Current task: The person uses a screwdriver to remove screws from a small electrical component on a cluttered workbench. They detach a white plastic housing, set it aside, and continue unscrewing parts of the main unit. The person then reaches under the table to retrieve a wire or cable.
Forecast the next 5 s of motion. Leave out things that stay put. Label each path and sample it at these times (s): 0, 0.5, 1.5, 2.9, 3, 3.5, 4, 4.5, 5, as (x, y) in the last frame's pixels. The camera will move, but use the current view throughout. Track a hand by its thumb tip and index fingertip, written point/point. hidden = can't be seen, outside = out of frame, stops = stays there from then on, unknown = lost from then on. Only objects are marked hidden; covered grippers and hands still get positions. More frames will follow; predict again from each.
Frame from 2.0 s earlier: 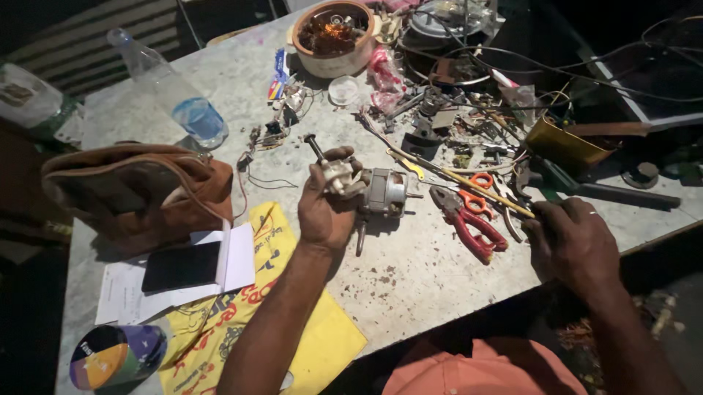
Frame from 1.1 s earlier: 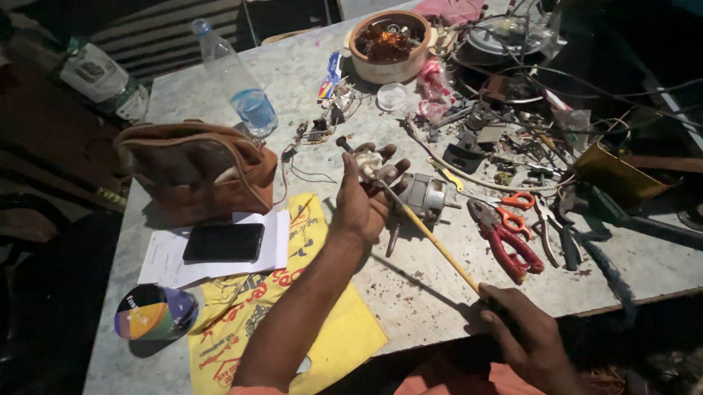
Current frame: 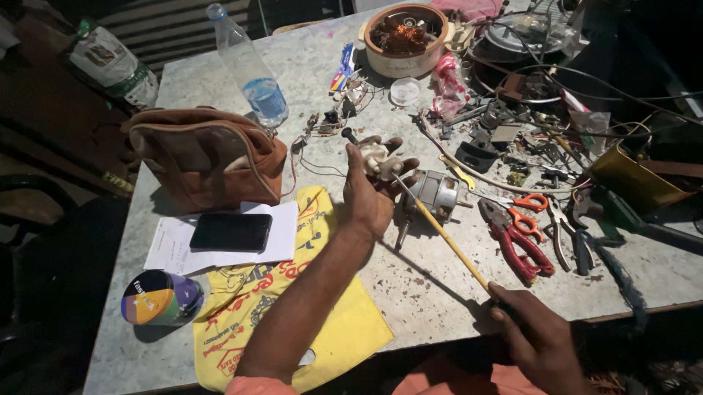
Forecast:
long screwdriver with yellow shaft and green handle: (464, 258) (467, 274) (461, 279) (470, 297) (467, 294) (476, 298) (472, 298) (466, 312) (474, 301)
white plastic gearbox with black knob: (378, 160) (372, 165) (371, 175) (379, 186) (380, 186) (386, 184) (381, 188) (387, 185) (381, 181)
left hand: (347, 149)/(377, 142) (356, 147)/(379, 146) (361, 157)/(377, 155) (376, 167)/(387, 164) (375, 167)/(386, 164) (377, 165)/(394, 164) (376, 167)/(388, 166) (380, 165)/(395, 166) (368, 158)/(382, 161)
right hand: (497, 315)/(494, 287) (500, 327)/(497, 299) (490, 329)/(487, 299) (507, 340)/(478, 353) (504, 346)/(477, 352) (523, 347)/(480, 334) (506, 348)/(513, 330) (504, 357)/(472, 384) (496, 354)/(511, 335)

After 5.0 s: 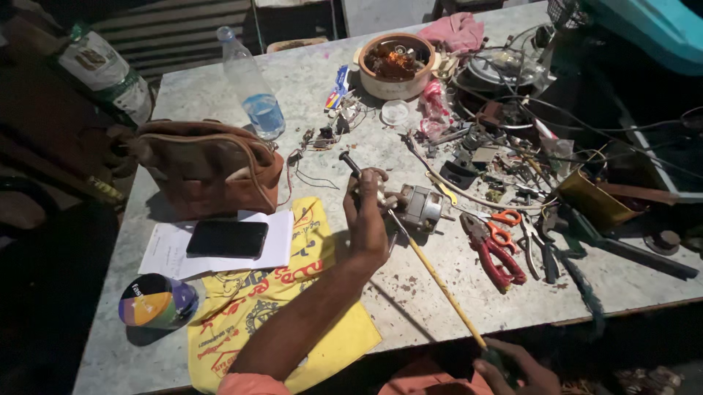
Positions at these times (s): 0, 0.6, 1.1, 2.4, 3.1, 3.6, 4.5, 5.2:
long screwdriver with yellow shaft and green handle: (455, 304) (465, 305) (470, 303) (471, 293) (479, 304) (485, 295) (527, 247) (523, 221)
white plastic gearbox with black knob: (377, 194) (391, 196) (402, 188) (401, 174) (414, 179) (414, 178) (410, 182) (421, 195)
left hand: (366, 174)/(377, 177) (376, 179)/(394, 177) (389, 174)/(407, 172) (387, 163)/(403, 156) (400, 169)/(417, 165) (401, 169)/(417, 160) (401, 171)/(404, 170) (403, 181)/(429, 176)
right hand: (473, 351)/(487, 334) (489, 353)/(495, 339) (484, 331)/(463, 326) (504, 347)/(513, 322) (527, 345)/(512, 347) (533, 339)/(527, 329) (562, 283)/(572, 275) (560, 264)/(569, 251)

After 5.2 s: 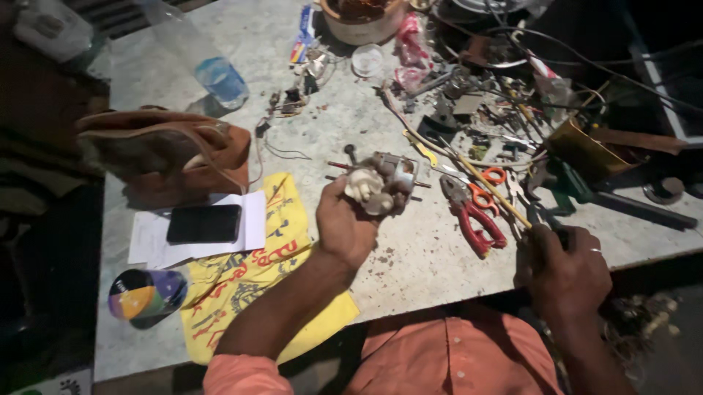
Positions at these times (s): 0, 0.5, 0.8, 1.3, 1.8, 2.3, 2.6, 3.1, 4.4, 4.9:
long screwdriver with yellow shaft and green handle: (494, 194) (485, 189) (501, 193) (501, 193) (501, 193) (501, 193) (501, 193) (522, 199) (547, 236) (546, 225)
white plastic gearbox with black knob: (366, 189) (382, 197) (415, 204) (431, 212) (442, 214) (447, 212) (443, 215) (432, 188) (454, 139) (460, 138)
left hand: (343, 176)/(375, 164) (372, 195)/(395, 177) (408, 211)/(424, 181) (419, 223)/(434, 194) (426, 238)/(459, 216) (443, 251)/(440, 180) (444, 240)/(441, 181) (423, 194)/(434, 158) (445, 136)/(464, 124) (456, 139)/(470, 125)
right hand: (528, 244)/(538, 231) (500, 248)/(519, 226) (481, 252)/(495, 227) (481, 253)/(495, 228) (480, 268)/(477, 243) (481, 249)/(481, 244) (469, 256)/(479, 249) (553, 249)/(573, 236) (581, 290)/(587, 268) (586, 276)/(588, 251)

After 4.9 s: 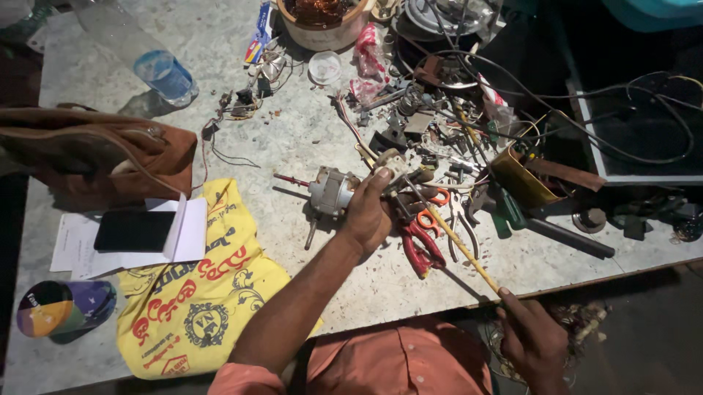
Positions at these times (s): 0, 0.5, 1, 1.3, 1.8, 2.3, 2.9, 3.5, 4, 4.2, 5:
long screwdriver with yellow shaft and green handle: (470, 258) (470, 258) (466, 280) (461, 284) (456, 285) (460, 278) (452, 291) (458, 289) (452, 295) (453, 289) (449, 299)
white plastic gearbox with black knob: (392, 168) (386, 175) (393, 179) (390, 180) (387, 180) (386, 176) (388, 179) (387, 183) (380, 182) stops
left hand: (387, 170)/(404, 154) (390, 171)/(396, 148) (393, 180)/(394, 156) (395, 175)/(391, 152) (393, 175)/(393, 155) (391, 172)/(391, 152) (393, 177)/(393, 159) (397, 179)/(391, 159) (387, 179)/(387, 160) stops
right hand: (502, 311)/(504, 287) (501, 310)/(503, 287) (507, 329)/(491, 313) (499, 333)/(482, 316) (490, 331)/(465, 323) (478, 324)/(487, 306) (486, 341)/(456, 329) (475, 344)/(486, 316) (486, 341)/(458, 333) (478, 339)/(477, 316) (476, 344)/(454, 339)

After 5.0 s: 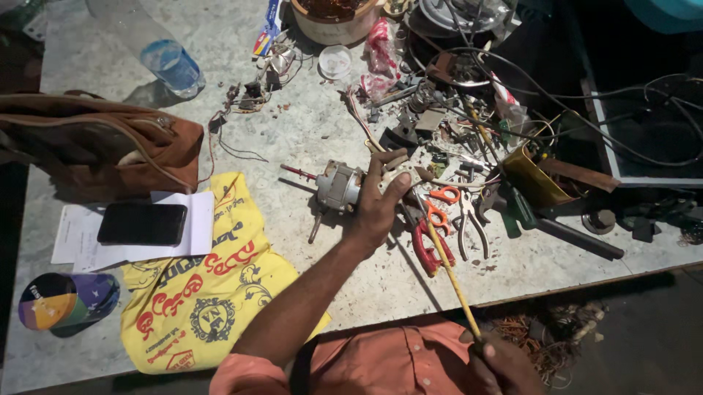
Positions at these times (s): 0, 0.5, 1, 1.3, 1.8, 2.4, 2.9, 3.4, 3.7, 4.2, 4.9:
long screwdriver with yellow shaft and green handle: (461, 297) (469, 289) (465, 287) (470, 285) (468, 285) (465, 281) (502, 284) (518, 274) (505, 257) (518, 260) (463, 188)
white plastic gearbox with black knob: (399, 177) (398, 177) (397, 178) (396, 177) (395, 174) (417, 169) (434, 178) (430, 175) (422, 173) (436, 174) (439, 186)
left hand: (406, 174)/(405, 156) (404, 175)/(403, 156) (405, 176)/(404, 154) (402, 177)/(397, 153) (400, 173)/(400, 152) (419, 178)/(416, 151) (437, 193)/(434, 152) (431, 194)/(425, 149) (425, 187)/(421, 138) (438, 183)/(429, 147) (445, 203)/(430, 160)
right hand: (489, 343)/(466, 338) (501, 346)/(492, 325) (489, 341)/(486, 322) (491, 340)/(503, 314) (493, 341)/(490, 324) (504, 342)/(497, 333) (533, 336)/(535, 327) (539, 313)/(554, 300) (537, 298)/(548, 291) (520, 285)/(524, 275) (477, 210)/(476, 193)

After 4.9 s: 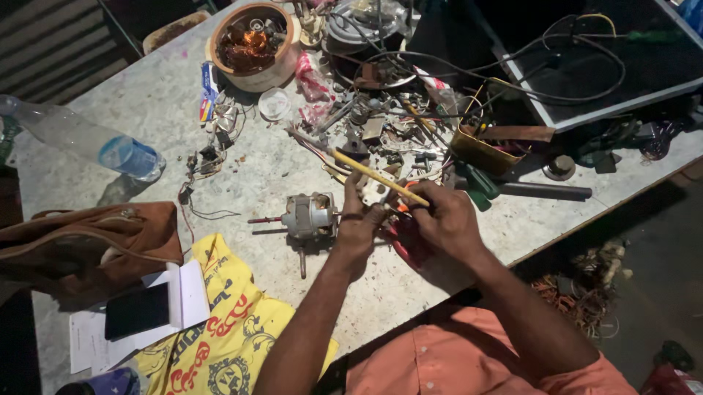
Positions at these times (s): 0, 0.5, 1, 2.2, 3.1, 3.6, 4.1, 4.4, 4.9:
long screwdriver with yellow shaft and green handle: (395, 188) (439, 206) (452, 258) (452, 274) (429, 267) (439, 286) (436, 276) (436, 284) (436, 292)
white plastic gearbox with black knob: (375, 192) (351, 178) (346, 180) (345, 182) (342, 184) (346, 186) stops
left hand: (383, 206)/(362, 171) (350, 190)/(342, 161) (343, 187)/(338, 159) (337, 186)/(335, 161) (334, 186)/(330, 165) (340, 189)/(337, 168) (341, 188)/(336, 168) (342, 189)/(337, 169) (339, 194)/(338, 171)
right hand: (415, 203)/(409, 188) (461, 251)/(460, 223) (502, 303)/(492, 275) (499, 307)/(483, 292) (474, 307)/(465, 284) (487, 313)/(463, 321) (469, 315)/(467, 289) (474, 322)/(472, 293) (477, 324)/(457, 330)

